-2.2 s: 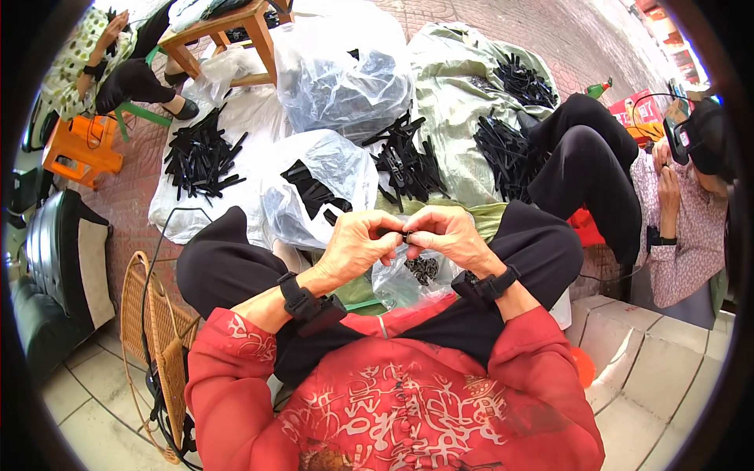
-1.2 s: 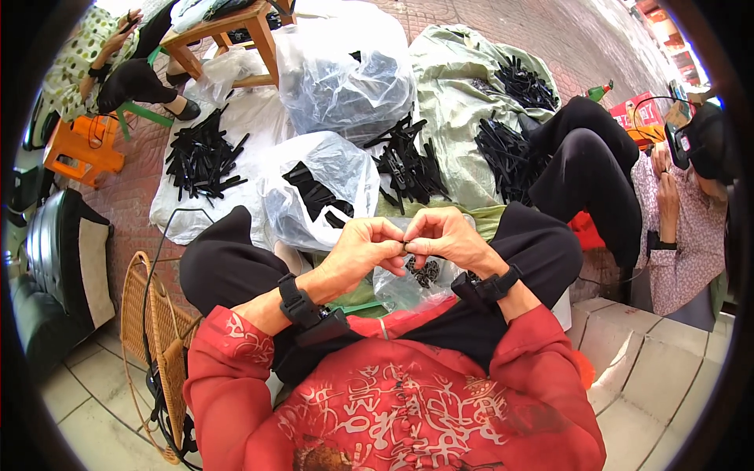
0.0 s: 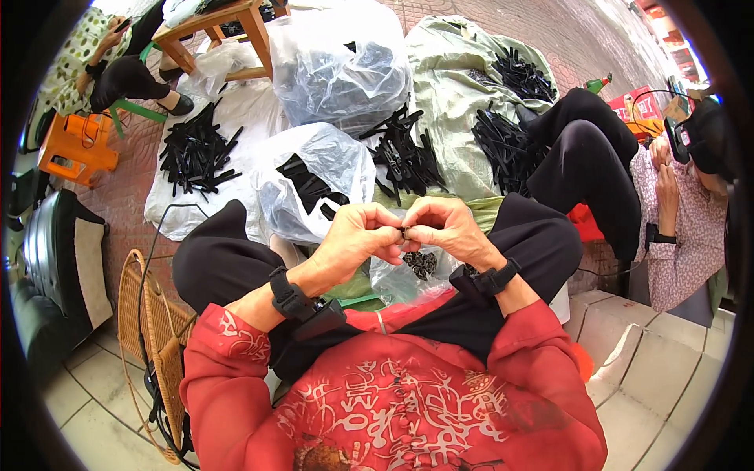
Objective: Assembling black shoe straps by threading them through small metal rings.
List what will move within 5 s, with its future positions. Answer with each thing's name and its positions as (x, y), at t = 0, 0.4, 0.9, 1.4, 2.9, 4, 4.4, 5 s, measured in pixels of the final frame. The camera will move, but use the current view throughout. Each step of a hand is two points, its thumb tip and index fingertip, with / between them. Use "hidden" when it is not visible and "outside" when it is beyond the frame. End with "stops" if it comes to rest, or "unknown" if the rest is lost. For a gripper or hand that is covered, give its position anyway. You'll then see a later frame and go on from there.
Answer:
black shoe strap with metal ring: (404, 233) (411, 231) (399, 226) (399, 228) (408, 233) (408, 255) (401, 257) (400, 245)
left hand: (400, 234)/(403, 231) (390, 229)/(395, 229) (383, 214)/(398, 218) (392, 229)/(405, 216) (396, 239)/(394, 241) (386, 265)/(389, 263) (380, 265)/(376, 262) (390, 253)/(385, 254)
right hand: (411, 233)/(406, 227) (406, 240)/(403, 225) (411, 233)/(409, 225) (407, 227)/(407, 217) (410, 239)/(403, 228) (414, 264)/(411, 250) (409, 263)/(407, 252) (406, 251)/(406, 240)

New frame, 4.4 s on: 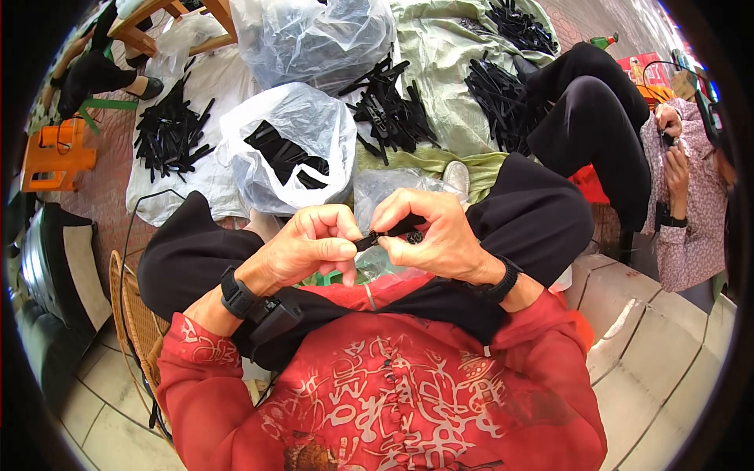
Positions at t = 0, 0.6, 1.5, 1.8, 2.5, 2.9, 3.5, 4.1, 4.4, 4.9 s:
black shoe strap with metal ring: (379, 235) (379, 220) (379, 223) (377, 223) (374, 225) (371, 221) (369, 216) (374, 203) (387, 203) (380, 204)
left hand: (353, 248)/(351, 243) (368, 229)/(364, 230) (363, 225)/(363, 231) (361, 226)/(358, 229) (355, 229)/(352, 226) (356, 221)/(352, 220) (361, 218)/(355, 218) (365, 208)/(371, 217) (351, 174)/(375, 179) (369, 199)/(380, 192)
right hand: (390, 241)/(386, 230) (386, 226)/(386, 214) (383, 232)/(378, 216) (382, 231)/(381, 215) (377, 236)/(379, 221) (372, 229)/(375, 215) (380, 215)/(374, 215) (383, 201)/(386, 201) (393, 197)/(386, 195) (389, 197)/(392, 196)

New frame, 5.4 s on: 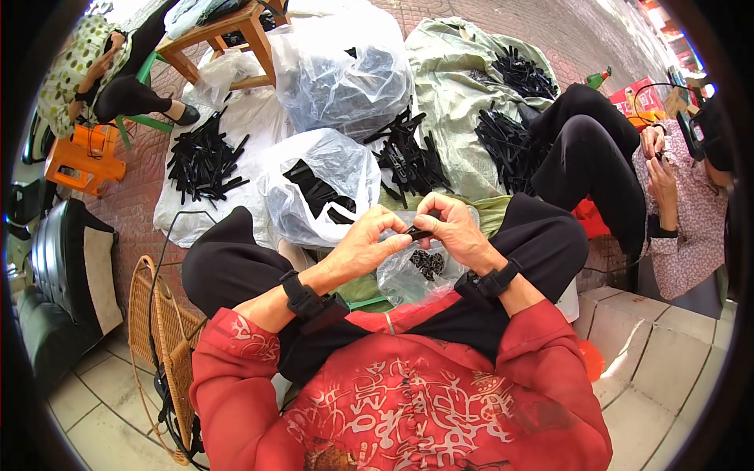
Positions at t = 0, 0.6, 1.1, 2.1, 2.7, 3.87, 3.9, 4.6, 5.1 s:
black shoe strap with metal ring: (416, 233) (426, 227) (422, 225) (414, 218) (402, 215) (400, 201) (400, 201) (404, 200) (403, 208)
left hand: (404, 236)/(405, 231) (412, 243)/(416, 247) (406, 239)/(417, 237) (414, 229)/(421, 216) (414, 237)/(419, 218) (413, 216)/(414, 203) (413, 216)/(414, 203) (411, 212)/(418, 202) (411, 219)/(418, 209)
right hand: (415, 220)/(419, 222) (423, 210)/(427, 212) (422, 212)/(424, 212) (429, 208)/(424, 210) (435, 200)/(425, 214) (427, 190)/(427, 201) (427, 192)/(427, 202) (426, 203)/(431, 200) (425, 202)/(424, 204)

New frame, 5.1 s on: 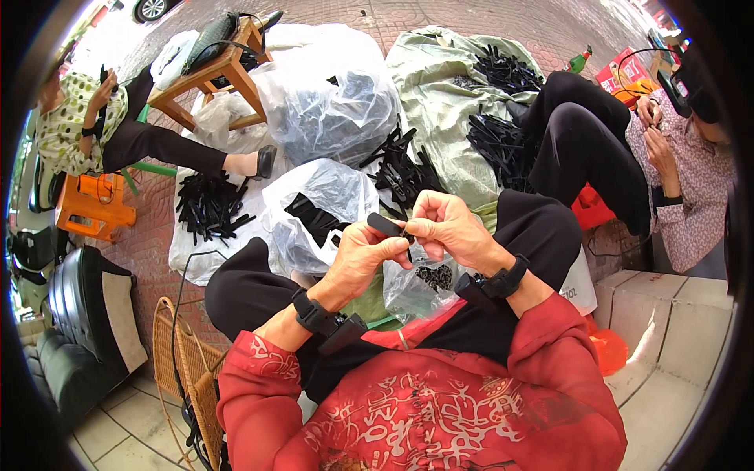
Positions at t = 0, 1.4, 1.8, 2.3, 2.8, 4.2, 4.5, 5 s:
black shoe strap with metal ring: (394, 231) (407, 232) (400, 224) (398, 228) (396, 227) (395, 247) (400, 248) (400, 257)
left hand: (403, 240)/(408, 229) (401, 241)/(401, 225) (396, 237)/(395, 228) (396, 237)/(395, 230) (393, 235)/(391, 226) (394, 251)/(395, 238) (396, 254)/(394, 239) (392, 264)/(397, 268)
right hand: (412, 223)/(414, 223) (416, 236)/(413, 224) (413, 228)/(407, 220) (406, 230)/(407, 226) (408, 230)/(405, 223) (405, 245)/(409, 239) (404, 250)/(401, 250) (409, 250)/(417, 258)

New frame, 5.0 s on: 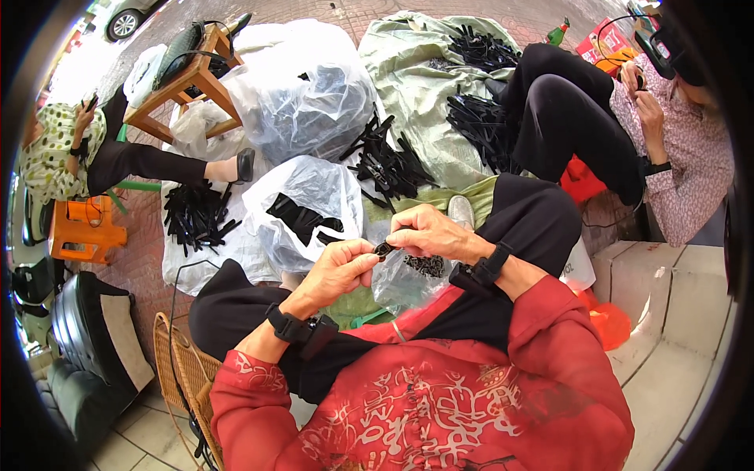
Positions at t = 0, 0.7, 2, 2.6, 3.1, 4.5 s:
left hand: (376, 257)/(382, 261) (382, 263)/(382, 269) (355, 232)/(349, 225) (336, 240)/(337, 235) (313, 227)/(308, 216) (342, 221)/(350, 233)
right hand: (392, 241)/(401, 249) (392, 259)/(396, 264) (395, 205)/(397, 206) (408, 176)/(412, 174) (399, 233)/(398, 236) (411, 258)/(414, 252)

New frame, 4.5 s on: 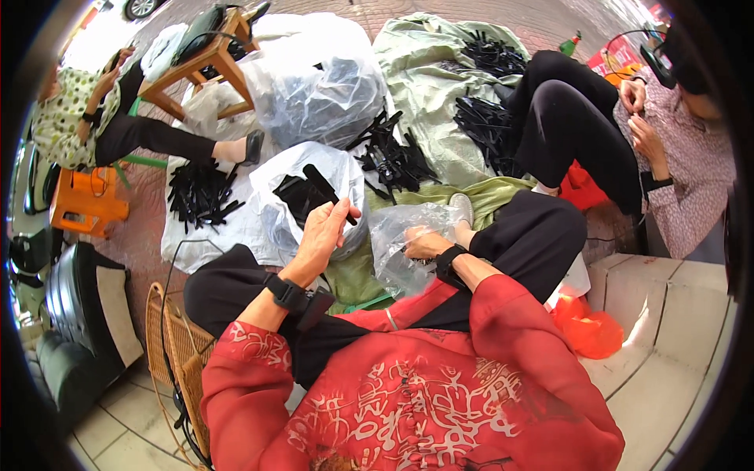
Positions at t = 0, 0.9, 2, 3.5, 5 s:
black shoe strap: (329, 193) (374, 189) (373, 218) (366, 233) (373, 229)
small metal ring: hidden (420, 172) (402, 177) (381, 224) (393, 204)
left hand: (345, 200)/(352, 214) (368, 198)/(372, 173) (379, 206)/(383, 209) (373, 223)/(370, 219) (376, 222)/(378, 218)
right hand: (409, 248)/(413, 244) (426, 175)/(417, 168) (406, 178)/(403, 172) (386, 228)/(379, 218) (401, 204)/(394, 198)

